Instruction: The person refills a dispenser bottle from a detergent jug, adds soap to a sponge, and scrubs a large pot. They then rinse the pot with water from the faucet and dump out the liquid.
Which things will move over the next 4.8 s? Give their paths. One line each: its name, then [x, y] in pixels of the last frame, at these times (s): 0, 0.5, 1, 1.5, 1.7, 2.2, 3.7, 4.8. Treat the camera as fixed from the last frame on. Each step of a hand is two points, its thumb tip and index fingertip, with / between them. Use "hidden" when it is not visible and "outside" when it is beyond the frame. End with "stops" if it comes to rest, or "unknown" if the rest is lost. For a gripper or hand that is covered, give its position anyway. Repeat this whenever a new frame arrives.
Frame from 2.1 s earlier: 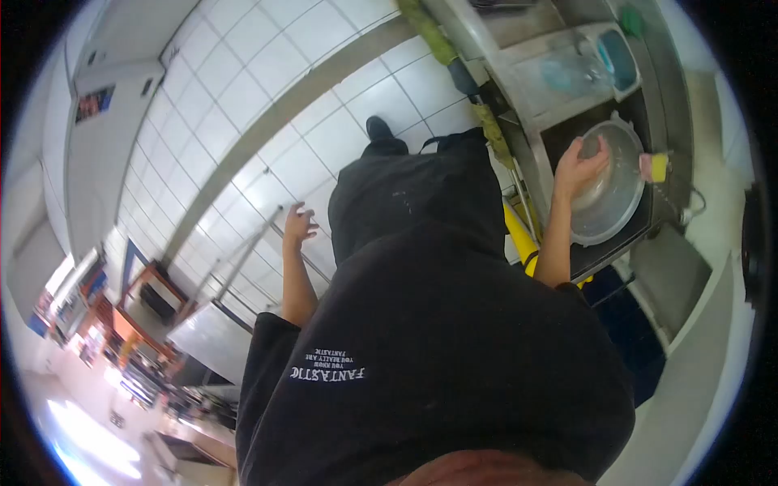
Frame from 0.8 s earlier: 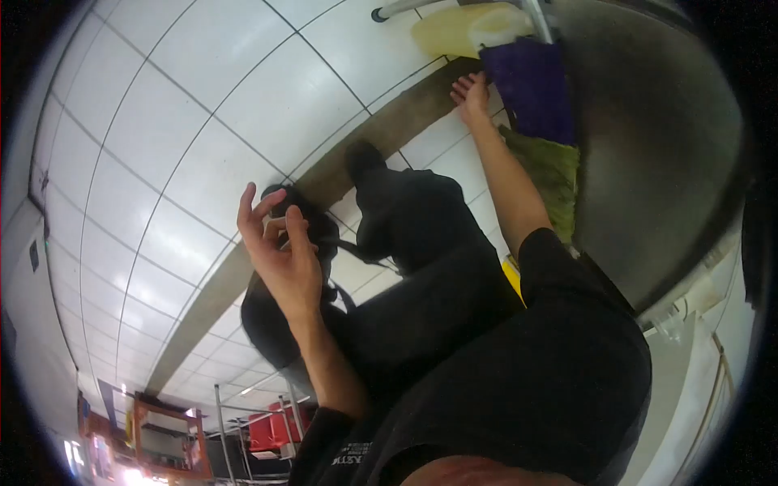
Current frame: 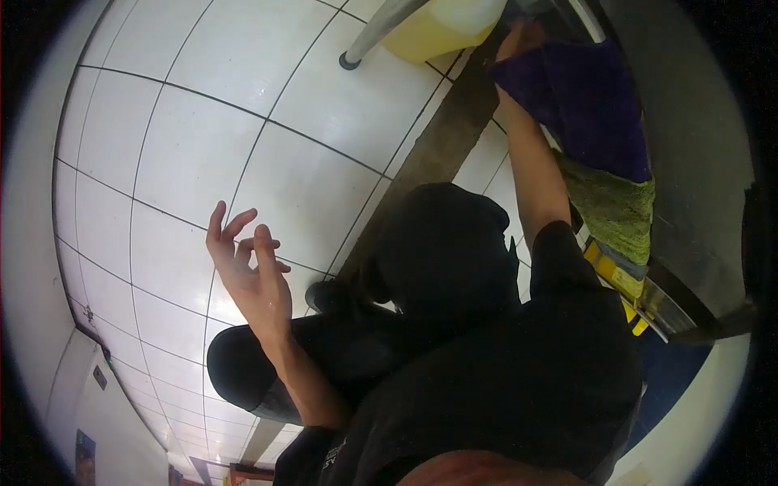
blue detergent jug: hidden [520, 25] [515, 29] [475, 116] [467, 157] [457, 479] hidden hidden
left hand: [260, 224]/[222, 203] [273, 230]/[236, 208] [260, 242]/[221, 222] [264, 331]/[215, 304] [273, 459]/[230, 432] outside unknown
right hand: [531, 28]/[534, 27] [536, 34]/[540, 36] [553, 70]/[556, 71] [541, 111]/[546, 111] [503, 145]/[505, 143] [489, 484]/[487, 458] unknown

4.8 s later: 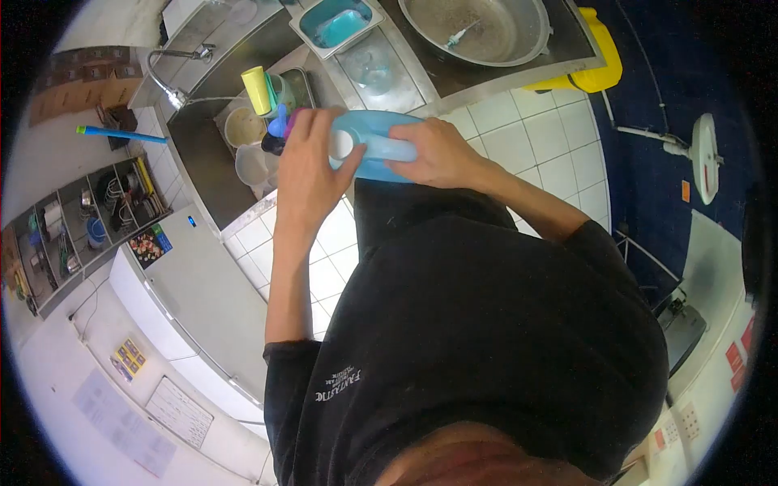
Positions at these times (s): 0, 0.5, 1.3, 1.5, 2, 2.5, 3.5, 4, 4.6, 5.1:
blue detergent jug: [381, 146] [373, 148] [372, 142] [369, 140] [389, 134] [429, 110] [485, 110] [486, 109] [488, 109] [476, 106]
white screw cap: [340, 145] [337, 145] [340, 145] [344, 147] [354, 123] [375, 122] hidden hidden hidden hidden
left hand: [346, 148]/[334, 116] [358, 140]/[326, 132] [350, 149]/[338, 125] [337, 161]/[339, 127] [357, 130]/[352, 112] [375, 129]/[370, 110] [456, 98]/[458, 91] [455, 97]/[459, 91] [458, 98]/[462, 92] [476, 70]/[478, 57]
right hand: [393, 163]/[400, 149] [390, 162]/[389, 140] [385, 163]/[374, 131] [381, 162]/[368, 129] [406, 150]/[407, 117] [447, 125]/[454, 95] [484, 128]/[487, 97] stops

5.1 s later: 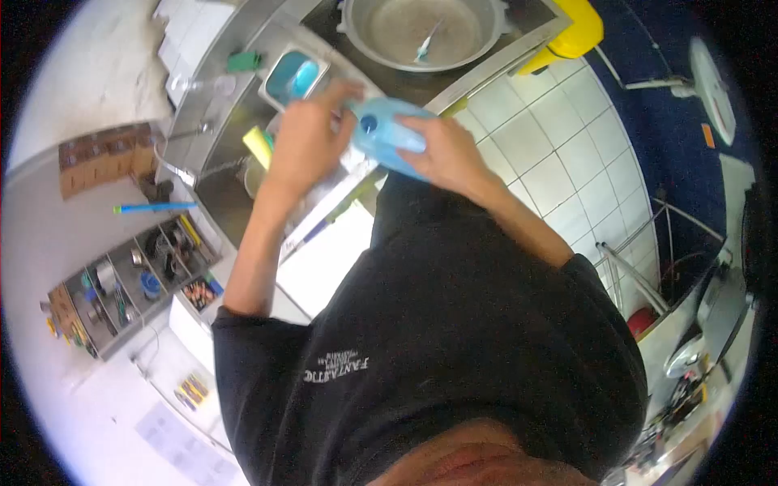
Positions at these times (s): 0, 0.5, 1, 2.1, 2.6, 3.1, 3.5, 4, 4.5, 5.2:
blue detergent jug: [390, 135] [382, 142] [375, 145] [368, 140] [371, 136] [373, 132] stops
small translucent blue inner plug: [344, 107] [349, 167] [342, 154] [335, 154] stops
left hand: [350, 115]/[350, 101] [344, 163]/[337, 165] [339, 150]/[334, 150] [359, 127]/[386, 119] [368, 125]/[396, 117] [367, 123]/[398, 114] [369, 124]/[401, 114] stops
right hand: [404, 153]/[403, 121] [393, 149]/[393, 117] [388, 151]/[386, 120] [320, 141]/[319, 117] [312, 133]/[308, 116] stops

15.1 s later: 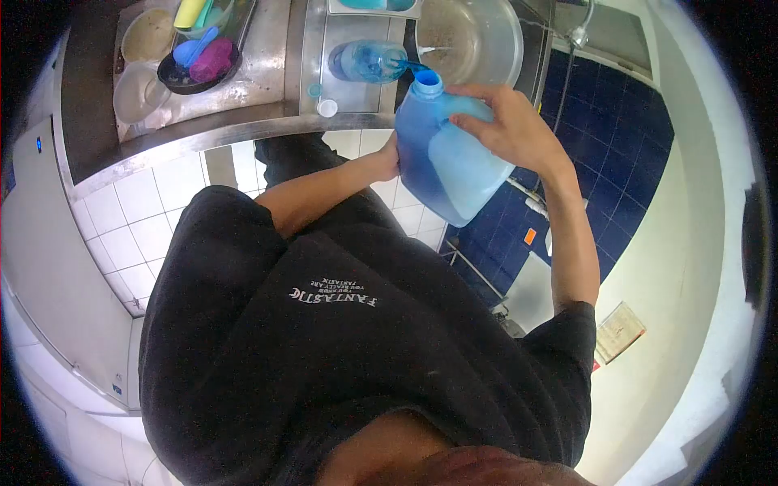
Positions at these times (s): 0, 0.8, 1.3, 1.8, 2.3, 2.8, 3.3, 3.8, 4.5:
blue detergent jug: [451, 149] [449, 148] [445, 141] [456, 142] [474, 155] [488, 167] [495, 176] stops
small translucent blue inner plug: [314, 90] [314, 90] [314, 90] [314, 90] [317, 91] [292, 73] [491, 132] [483, 135] hidden
left hand: [413, 118]/[435, 133] [410, 116]/[434, 131] [404, 106]/[424, 119] [362, 117]/[358, 98] [324, 101]/[329, 83] [314, 80]/[303, 70] [511, 156]/[524, 147] [494, 172]/[517, 162] [485, 163]/[514, 147]
right hand: [460, 116]/[453, 87] [456, 117]/[450, 91] [465, 118]/[459, 88] [482, 162]/[492, 122] [485, 176]/[499, 141] [487, 181]/[505, 146] [493, 188]/[510, 149] stops

